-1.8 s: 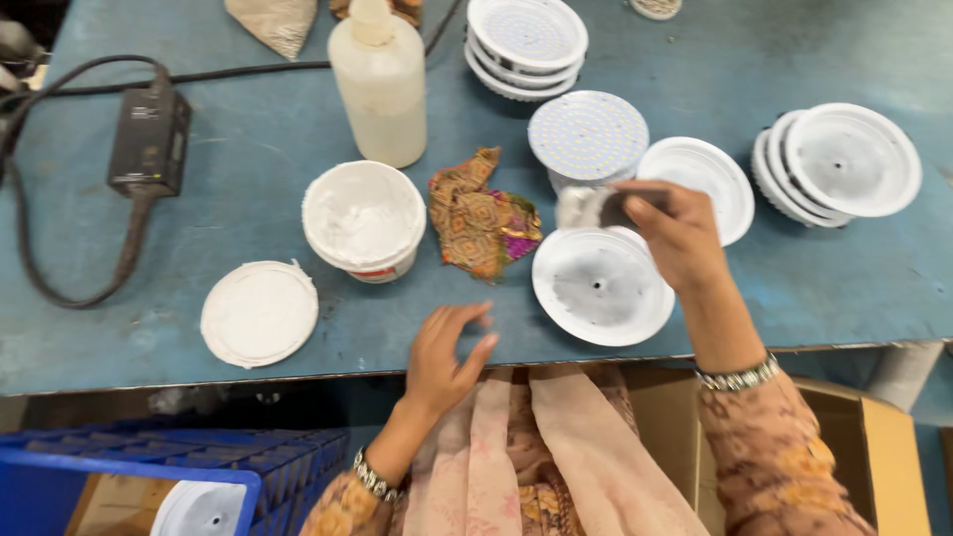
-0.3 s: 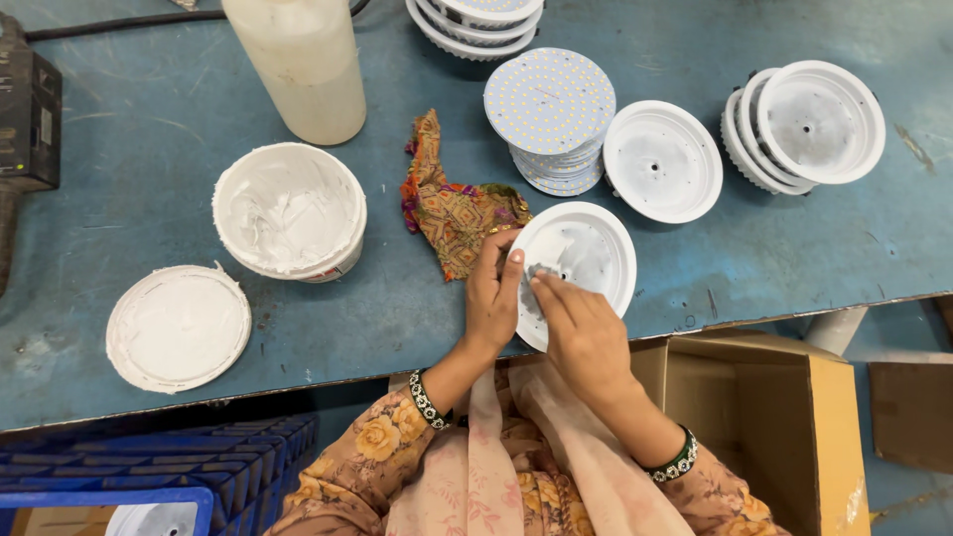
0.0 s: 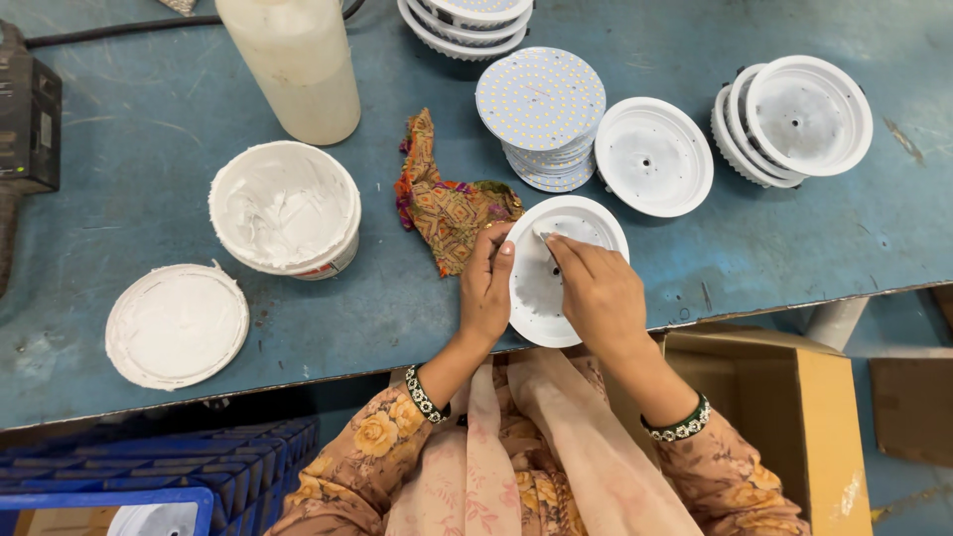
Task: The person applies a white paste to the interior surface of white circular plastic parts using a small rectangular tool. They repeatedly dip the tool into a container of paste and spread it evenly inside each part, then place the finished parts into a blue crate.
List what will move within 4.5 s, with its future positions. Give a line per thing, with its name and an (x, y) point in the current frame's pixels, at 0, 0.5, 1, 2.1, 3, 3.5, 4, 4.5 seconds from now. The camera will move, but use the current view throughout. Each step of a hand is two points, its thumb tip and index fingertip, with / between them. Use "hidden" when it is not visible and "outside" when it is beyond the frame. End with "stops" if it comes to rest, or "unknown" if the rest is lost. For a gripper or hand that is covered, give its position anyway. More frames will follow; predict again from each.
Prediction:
small rectangular metal scraper: (546, 240) (538, 275) (528, 271) (536, 296) (568, 232) (559, 225) (590, 230) (525, 262)
white round plastic housing: (563, 271) (556, 263) (555, 264) (555, 262) (553, 263) (560, 253) (557, 251) (553, 249)
left hand: (508, 243)/(514, 229) (495, 239)/(502, 229) (497, 239)/(503, 227) (492, 236)/(501, 225) (506, 240)/(503, 226) (512, 239)/(509, 225) (504, 236)/(500, 222) (493, 231)/(497, 219)
right hand: (569, 268)/(552, 241) (569, 298)/(545, 272) (559, 291)/(529, 268) (555, 338)/(530, 310) (588, 258)/(573, 233) (561, 251)/(554, 228) (601, 246)/(587, 225) (551, 285)/(525, 264)

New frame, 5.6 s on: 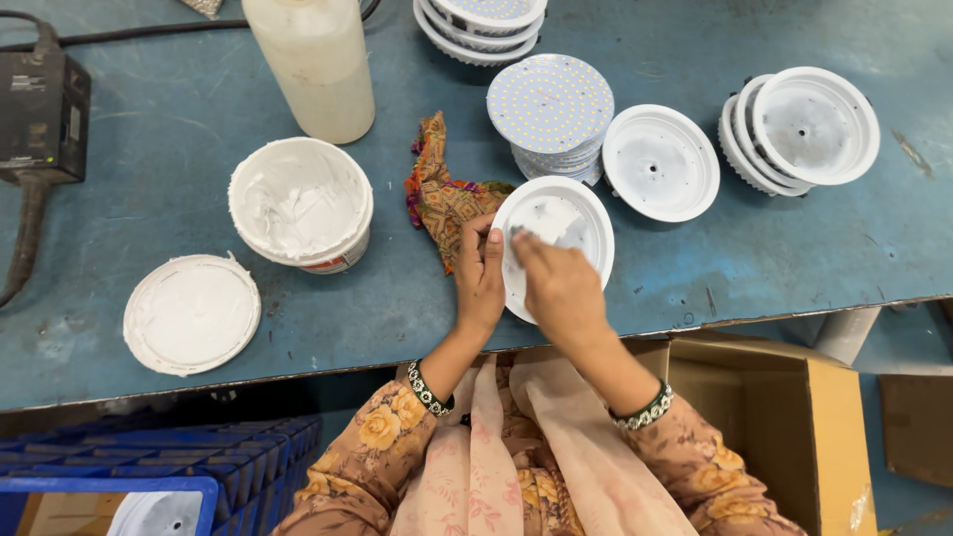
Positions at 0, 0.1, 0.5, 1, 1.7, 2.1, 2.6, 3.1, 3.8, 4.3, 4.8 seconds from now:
small rectangular metal scraper: (520, 235) (515, 261) (573, 236) (574, 272) (569, 273) (556, 197) (273, 181) (301, 191) (323, 199) (391, 185) (622, 186)
left hand: (496, 233)/(499, 222) (491, 233)/(498, 221) (490, 233)/(496, 222) (502, 238)/(495, 221) (503, 237)/(497, 222) (518, 233)/(502, 211) (521, 249)/(498, 214) (526, 251)/(498, 207) (530, 250)/(521, 228) (521, 250)/(495, 211) (514, 234)/(506, 217)
right hand: (535, 267)/(518, 239) (528, 296)/(508, 268) (594, 253)/(575, 233) (601, 293)/(575, 276) (595, 291)/(570, 275) (578, 211)/(566, 191) (304, 181)/(266, 177) (334, 186)/(296, 190) (334, 195)/(314, 187) (397, 178)/(388, 172) (641, 191)/(631, 166)

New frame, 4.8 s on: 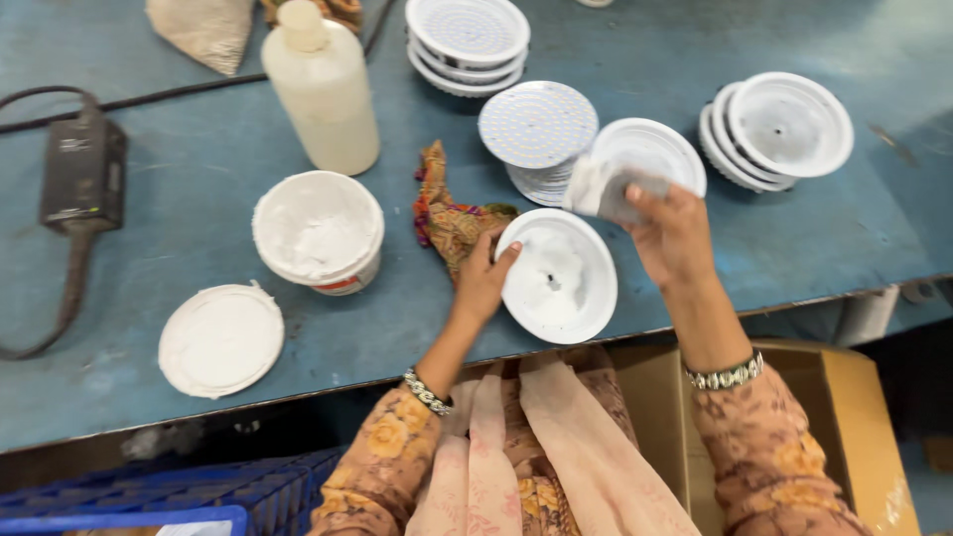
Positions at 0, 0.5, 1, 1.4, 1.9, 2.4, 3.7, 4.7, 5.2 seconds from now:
small rectangular metal scraper: (612, 192) (570, 252) (553, 279) (583, 281) (590, 274) (584, 316) (586, 304) (621, 273) (633, 258)
white round plastic housing: (555, 275) (567, 292) (562, 290) (564, 291) (562, 292) (566, 290) (559, 289) (560, 289) (575, 293)
left hand: (516, 245)/(508, 230) (521, 258)/(521, 242) (516, 257)/(518, 241) (516, 259)/(519, 246) (516, 260)/(517, 246) (516, 258)/(518, 244) (510, 259)/(513, 243) (513, 260)/(512, 243) (580, 159)/(546, 82)
right hand: (629, 194)/(618, 173) (589, 269)/(571, 250) (584, 296)/(560, 276) (618, 296)/(588, 282) (616, 293)/(599, 274) (610, 348)/(590, 314) (601, 334)/(584, 307) (632, 287)/(636, 269) (655, 261)/(647, 251)

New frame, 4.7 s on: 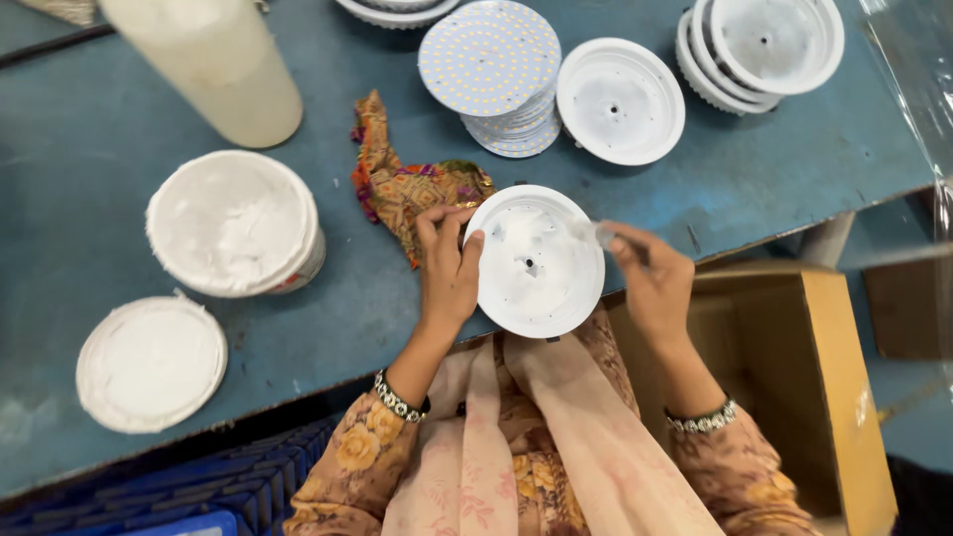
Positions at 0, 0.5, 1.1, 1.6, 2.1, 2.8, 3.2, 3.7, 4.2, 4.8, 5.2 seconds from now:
small rectangular metal scraper: (599, 234) (611, 213) (622, 217) (653, 236) (597, 328) (604, 337) (622, 323) (615, 357) (597, 326) (609, 341) (434, 216)
round LED circuit board: (488, 57) (488, 57) (484, 43) (481, 181) (559, 290) (571, 302) (582, 311) (555, 278) (544, 265) (508, 256) (439, 332)
left hand: (477, 235)/(474, 215) (540, 106)/(487, 11) (523, 95)/outside (398, 194)/(463, 99) (544, 342)/(525, 186) (572, 358)/(547, 203) (595, 391)/(555, 207) (565, 323)/(515, 196) (544, 297)/(507, 187) (497, 292)/(464, 192) (381, 383)/(423, 243)
right hand: (612, 248)/(615, 227) (635, 214)/(625, 203) (651, 215)/(638, 207) (687, 246)/(675, 220) (616, 367)/(611, 351) (656, 365)/(647, 348) (666, 343)/(654, 327) (659, 366)/(653, 358) (635, 351)/(624, 330) (639, 362)/(641, 351) (514, 230)/(477, 206)

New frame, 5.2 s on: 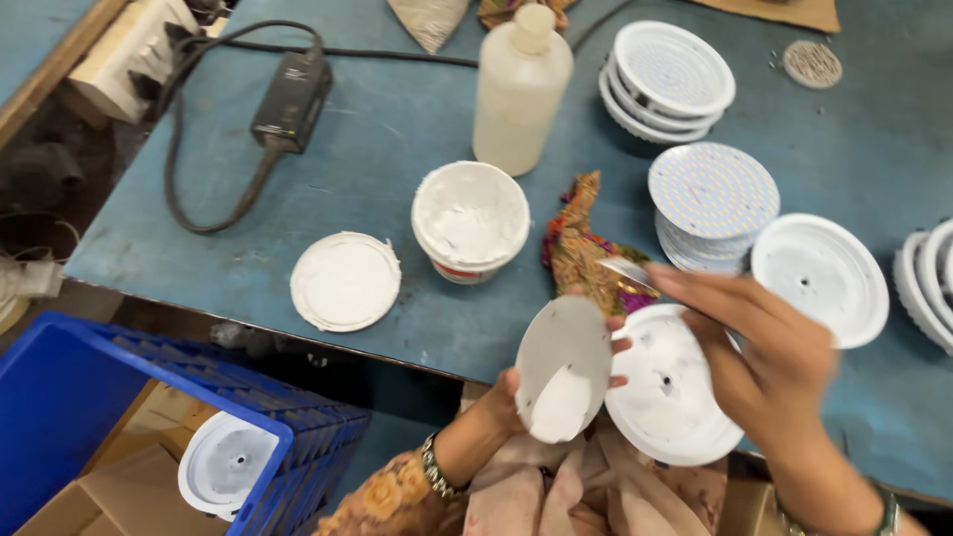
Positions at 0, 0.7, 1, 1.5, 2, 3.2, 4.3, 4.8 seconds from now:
small rectangular metal scraper: (631, 272) (485, 155) (454, 166) (463, 213) (525, 300) (633, 346) (628, 413) (689, 402)
round LED circuit board: (563, 368) (494, 346) (494, 345) (490, 347) (515, 338) (599, 370) (602, 359) (615, 372)
left hand: (511, 377)/(583, 292) (442, 358)/(516, 279) (441, 357)/(517, 278) (440, 354)/(508, 278) (447, 318)/(529, 270) (576, 407)/(591, 285) (575, 373)/(585, 283) (590, 388)/(613, 293)
right hand: (691, 315)/(676, 281) (491, 162)/(497, 161) (462, 171)/(464, 166) (475, 215)/(464, 211) (576, 337)/(547, 305) (663, 365)/(658, 343) (658, 438)/(649, 414) (717, 432)/(710, 404)

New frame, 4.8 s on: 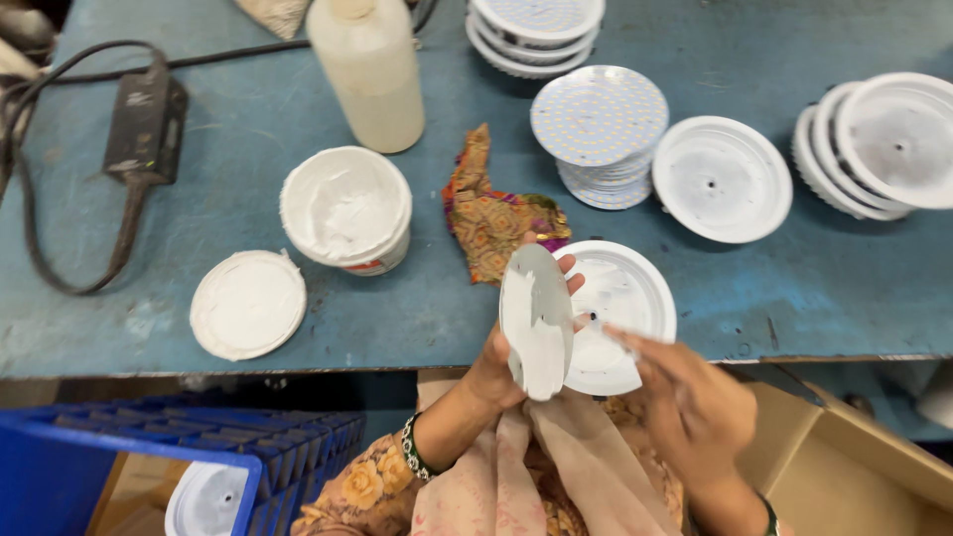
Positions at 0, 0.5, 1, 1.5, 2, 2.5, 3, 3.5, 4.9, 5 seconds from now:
small rectangular metal scraper: (614, 333) (611, 306) (696, 318) (684, 353) (621, 357) (674, 331) (648, 338) (670, 320) (808, 377) (809, 380)
round LED circuit board: (536, 322) (597, 335) (638, 344) (617, 326) (602, 316) (607, 331) (616, 324) (620, 325) (634, 303) (624, 308)
left hand: (498, 344)/(532, 243) (586, 377)/(599, 250) (609, 361)/(654, 264) (582, 327)/(627, 255) (572, 321)/(613, 241) (570, 335)/(619, 260) (586, 317)/(628, 254) (586, 316)/(627, 254) (652, 371)/(667, 257) (646, 373)/(677, 264)
right hand: (645, 357)/(632, 331) (626, 353)/(628, 324) (716, 350)/(717, 326) (708, 382)/(708, 357) (659, 388)/(656, 369) (702, 353)/(697, 334) (680, 371)/(672, 354) (707, 351)/(698, 330) (835, 398)/(832, 383) (839, 402)/(835, 387)

